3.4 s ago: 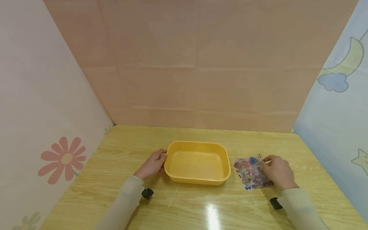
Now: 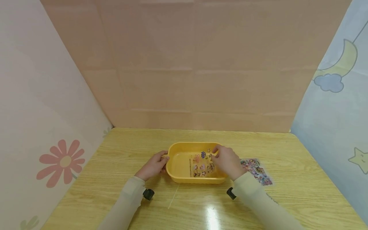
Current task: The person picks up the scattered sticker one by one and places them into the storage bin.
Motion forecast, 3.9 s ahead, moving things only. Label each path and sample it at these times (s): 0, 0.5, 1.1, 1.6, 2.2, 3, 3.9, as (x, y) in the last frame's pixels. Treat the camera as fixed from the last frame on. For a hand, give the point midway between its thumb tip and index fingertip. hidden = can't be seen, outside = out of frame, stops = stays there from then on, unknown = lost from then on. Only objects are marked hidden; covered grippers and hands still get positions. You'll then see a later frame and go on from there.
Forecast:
clear sticker sheet with small cartoons and stars: (203, 164) (199, 164) (194, 167) stops
right hand: (215, 157) (213, 160) (215, 160) (225, 154) (240, 157) (254, 165) (256, 167)

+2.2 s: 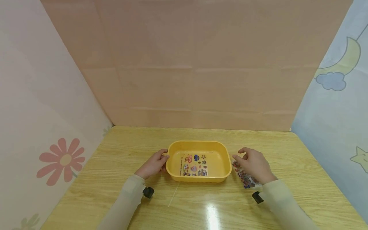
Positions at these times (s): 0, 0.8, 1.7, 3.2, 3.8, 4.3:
clear sticker sheet with cartoon puppies: (247, 176) (247, 176) (250, 171) (250, 169) (250, 168) (253, 166)
right hand: (240, 156) (254, 164) (256, 166) (260, 170) (266, 165) (268, 161)

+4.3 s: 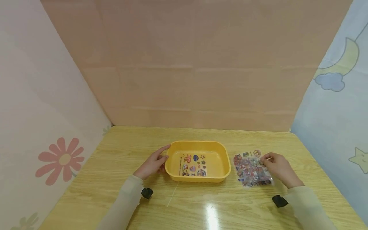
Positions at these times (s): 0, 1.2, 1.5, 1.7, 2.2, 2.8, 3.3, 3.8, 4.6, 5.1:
clear sticker sheet with cartoon puppies: (251, 166) (252, 156) (247, 154) (242, 151) (235, 151) (224, 153) (217, 156) (209, 159) (203, 162) (202, 162)
right hand: (267, 161) (269, 150) (263, 148) (259, 147) (252, 146) (241, 146) (231, 147) (223, 150) (216, 154) (217, 156)

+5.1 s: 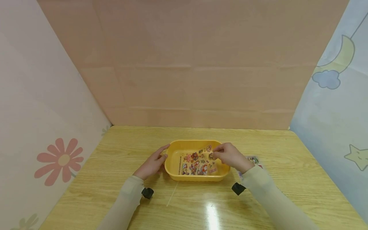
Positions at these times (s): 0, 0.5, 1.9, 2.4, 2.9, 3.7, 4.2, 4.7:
clear sticker sheet with cartoon puppies: (201, 161) (199, 163) (190, 164) stops
clear sticker sheet with pink cartoon characters: (254, 163) (254, 163) (254, 163) (254, 163) (254, 163) (254, 163) (252, 171) (251, 170)
right hand: (216, 155) (216, 157) (234, 155) (246, 160) (253, 162) (255, 165) stops

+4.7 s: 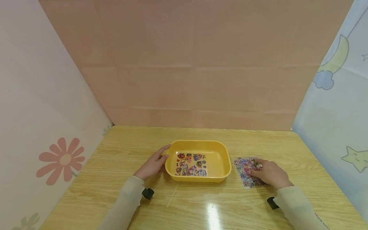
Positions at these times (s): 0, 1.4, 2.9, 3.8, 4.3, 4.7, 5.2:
clear sticker sheet with pink cartoon characters: (251, 172) (250, 171) (251, 171) (252, 171) (253, 168) (254, 166) (256, 162)
right hand: (256, 168) (256, 167) (260, 167) (267, 164) (270, 160) (272, 158) (273, 155)

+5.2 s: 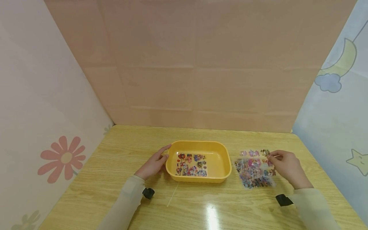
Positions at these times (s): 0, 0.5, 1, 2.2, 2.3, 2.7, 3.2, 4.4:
clear sticker sheet with pink cartoon characters: (256, 163) (256, 159) (253, 157) (235, 155) (232, 156) (224, 156) (218, 156) (208, 161)
right hand: (273, 157) (273, 154) (269, 151) (250, 148) (248, 148) (242, 148) (233, 149) (221, 153)

